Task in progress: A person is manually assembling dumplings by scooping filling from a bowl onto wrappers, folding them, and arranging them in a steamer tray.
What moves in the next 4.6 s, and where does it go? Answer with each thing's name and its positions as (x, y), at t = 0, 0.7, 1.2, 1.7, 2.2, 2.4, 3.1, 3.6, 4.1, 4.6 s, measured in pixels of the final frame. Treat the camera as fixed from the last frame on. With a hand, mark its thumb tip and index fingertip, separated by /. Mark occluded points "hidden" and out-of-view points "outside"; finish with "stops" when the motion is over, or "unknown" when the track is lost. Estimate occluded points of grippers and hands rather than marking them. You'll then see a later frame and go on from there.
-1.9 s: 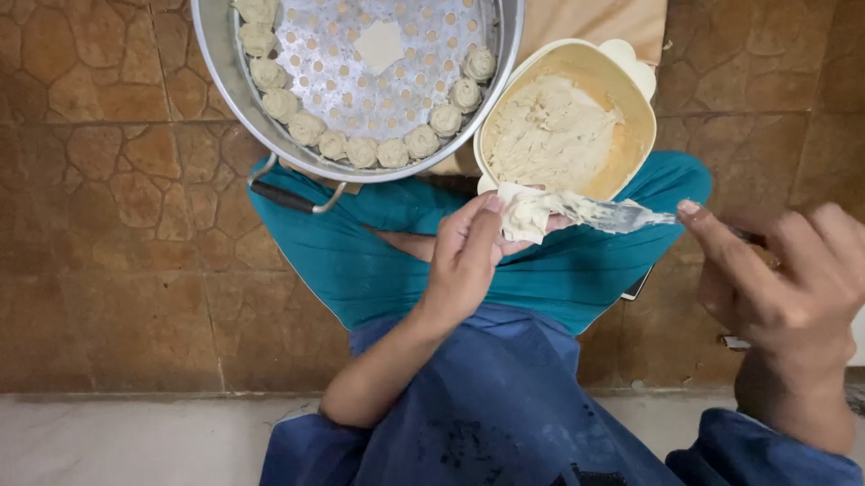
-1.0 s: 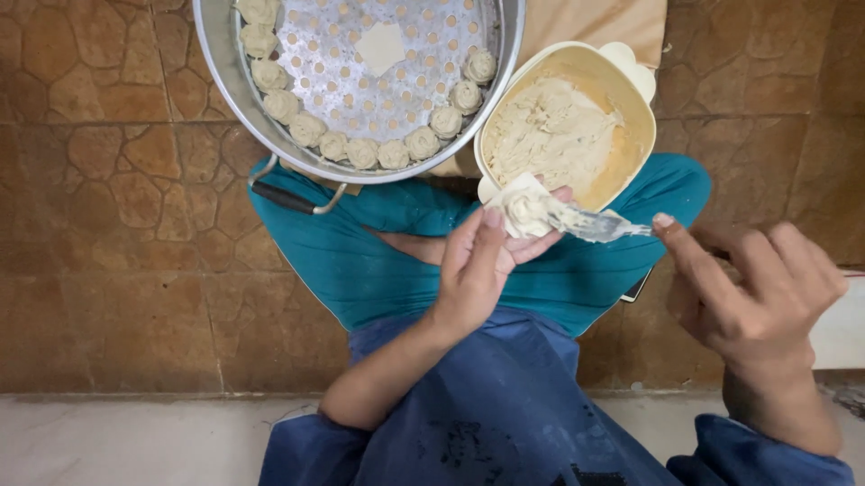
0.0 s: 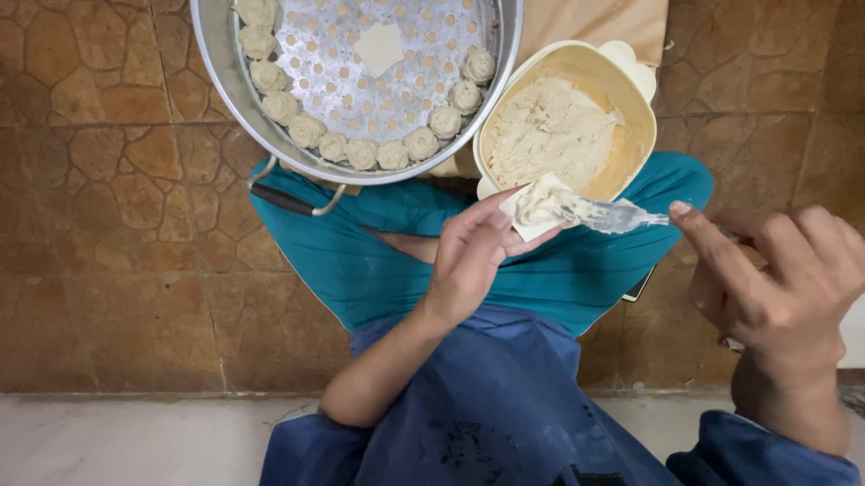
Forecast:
metal fork: (649, 219) (660, 221) (690, 183) (611, 133) (588, 126) (583, 125) (626, 139) (605, 205) (618, 212) (650, 206)
dumpling wrapper with filling: (537, 208) (528, 195) (502, 167) (477, 159) (492, 164) (496, 163) (503, 164) (525, 229) (536, 243) (536, 228)
left hand: (508, 219)/(533, 186) (500, 206)/(529, 175) (476, 196)/(491, 154) (451, 178)/(469, 140) (477, 182)/(480, 147) (480, 180)/(484, 147) (473, 173)/(493, 146) (486, 193)/(539, 198) (509, 238)/(539, 214) (500, 234)/(525, 196)
right hand: (731, 226)/(670, 209) (758, 229)/(691, 211) (744, 200)/(717, 199) (668, 152)/(660, 170) (616, 124)/(627, 151) (607, 127)/(618, 148) (650, 135)/(652, 151) (674, 187)/(616, 185) (689, 196)/(634, 196) (735, 192)/(664, 192)

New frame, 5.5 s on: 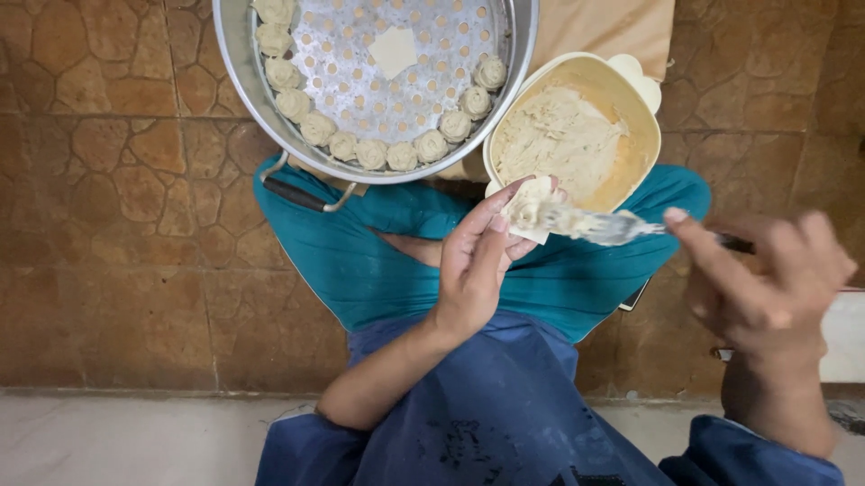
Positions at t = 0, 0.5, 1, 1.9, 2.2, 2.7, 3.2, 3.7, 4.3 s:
metal fork: (646, 228) (642, 227) (644, 228) (650, 213) (634, 212) (621, 227) (615, 225) (600, 220) (599, 227)
dumpling wrapper with filling: (528, 209) (521, 212) (514, 211) (534, 216) (525, 218) (516, 213) (512, 220) (502, 215) (500, 214)
left hand: (503, 222)/(519, 181) (494, 219)/(516, 182) (486, 211)/(521, 178) (509, 226)/(539, 181) (497, 217)/(533, 179) (485, 209)/(520, 173) (480, 174)/(541, 160) (478, 169)/(532, 154) (467, 178)/(509, 154)
right hand: (722, 231)/(670, 216) (731, 229)/(664, 214) (740, 229)/(667, 215) (720, 204)/(671, 201) (713, 205)/(651, 201) (692, 230)/(638, 218) (708, 223)/(633, 212) (670, 214)/(616, 210) (675, 228)/(612, 217)

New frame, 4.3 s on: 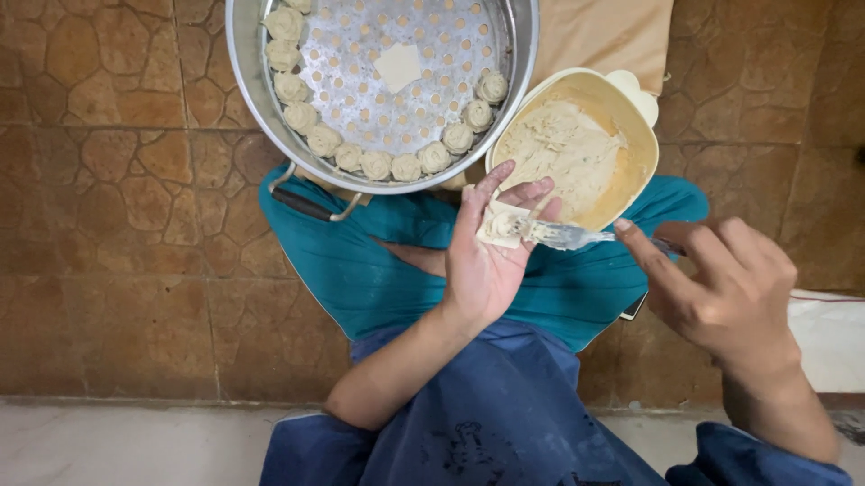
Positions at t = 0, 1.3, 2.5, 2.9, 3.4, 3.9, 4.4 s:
metal fork: (600, 236) (590, 238) (610, 244) (661, 184) (621, 136) (608, 128) (619, 130)
dumpling wrapper with filling: (503, 224) (495, 232) (494, 232) (474, 217) (491, 209) (497, 204) (495, 203)
left hand: (471, 188)/(511, 166) (464, 198)/(510, 157) (494, 195)/(510, 169) (450, 179)/(485, 151) (474, 174)/(506, 156) (481, 173)/(511, 144) (476, 168)/(512, 144)
right hand: (674, 238)/(613, 227) (652, 246)/(609, 230) (697, 240)/(629, 230) (702, 192)/(680, 186) (669, 159)/(660, 170) (636, 121)/(651, 142) (647, 128)/(639, 130)

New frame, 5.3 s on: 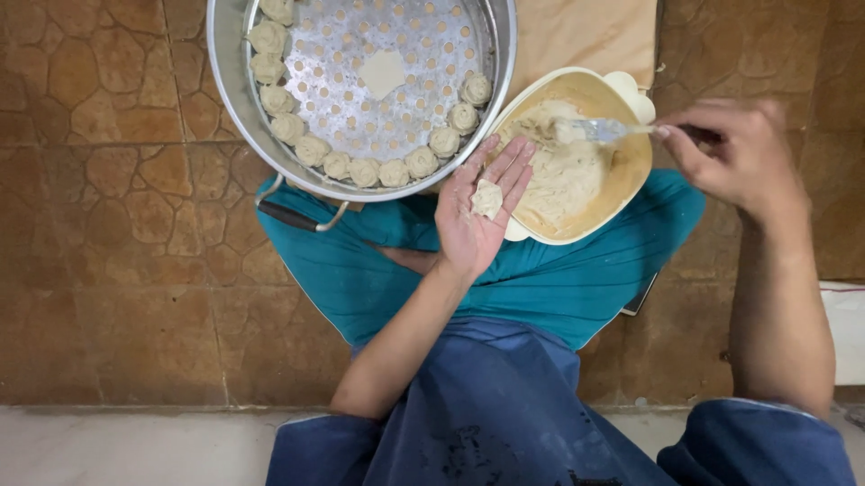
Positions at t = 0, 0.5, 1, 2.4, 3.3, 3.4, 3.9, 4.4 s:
metal fork: (635, 130) (579, 223) (555, 240) (546, 247) (555, 243) stops
dumpling wrapper with filling: (487, 198) (497, 225) (488, 230) (471, 230) stops
left hand: (462, 167)/(498, 139) (464, 182)/(516, 156) (457, 193)/(513, 162) (443, 194)/(480, 168) (473, 197)/(492, 172) (473, 196)/(493, 172) (436, 197)/(489, 162) (470, 206)/(489, 172)
right hand: (658, 126)/(656, 132) (608, 222)/(609, 222) (599, 247)/(585, 252) (603, 268)/(563, 248) (616, 251)/(568, 236) (615, 253)/(569, 239) (616, 261)/(566, 244) (621, 259)/(572, 244)

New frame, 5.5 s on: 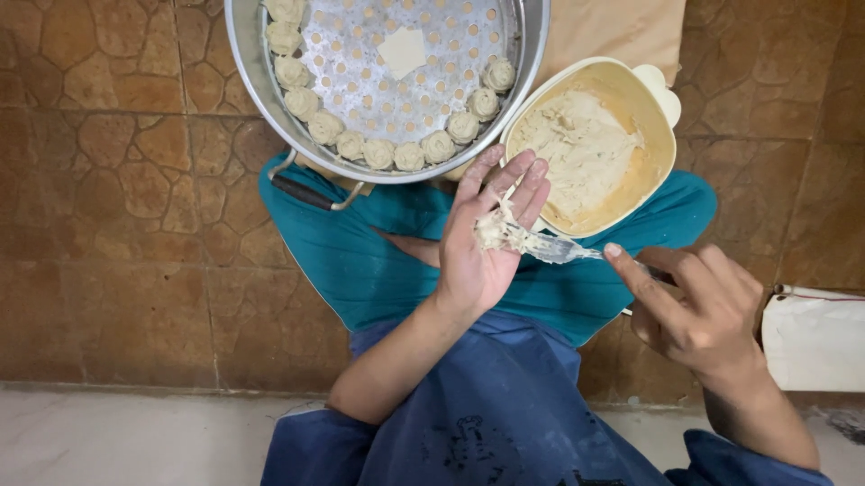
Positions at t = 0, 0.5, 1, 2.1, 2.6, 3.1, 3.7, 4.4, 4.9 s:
metal fork: (587, 252) (578, 252) (578, 251) (586, 247) (592, 239) (608, 245) (606, 253) (598, 247) (598, 250)
left hand: (491, 192)/(501, 153) (491, 202)/(500, 153) (500, 204)/(501, 154) (462, 176)/(527, 147) (501, 188)/(519, 160) (459, 176)/(539, 149) (485, 190)/(509, 152) (470, 178)/(535, 156) (446, 201)/(520, 168)
right hand: (665, 270)/(612, 250) (644, 272)/(599, 250) (641, 270)/(596, 249) (645, 253)/(609, 244) (685, 247)/(616, 232) (702, 249)/(630, 237) (686, 267)/(628, 248) (671, 266)/(618, 247) (678, 257)/(614, 246)

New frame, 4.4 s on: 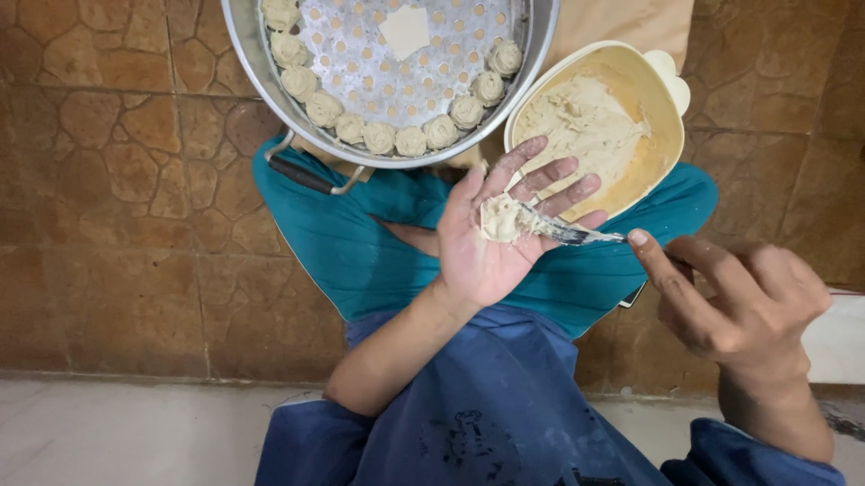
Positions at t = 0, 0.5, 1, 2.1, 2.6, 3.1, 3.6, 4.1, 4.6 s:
metal fork: (608, 238) (608, 241) (618, 240) (576, 236) (594, 245) (605, 245) (608, 248) (590, 253) (591, 243)
dumpling wrapper with filling: (501, 219) (501, 223) (500, 217) (498, 218) (505, 218) (509, 230) (504, 238) (500, 236) (505, 226)
left hand: (479, 164)/(546, 142) (455, 187)/(532, 153) (492, 168)/(519, 146) (490, 168)/(519, 146) (464, 163)/(534, 131) (496, 188)/(543, 150) (507, 189)/(526, 154) (458, 185)/(528, 142) (521, 188)/(544, 157)
right hand: (683, 258)/(629, 238) (691, 249)/(626, 236) (699, 250)/(640, 236) (660, 249)/(595, 231) (696, 258)/(618, 241) (695, 253)/(627, 236) (702, 257)/(633, 243) (687, 267)/(615, 249) (671, 250)/(615, 240)

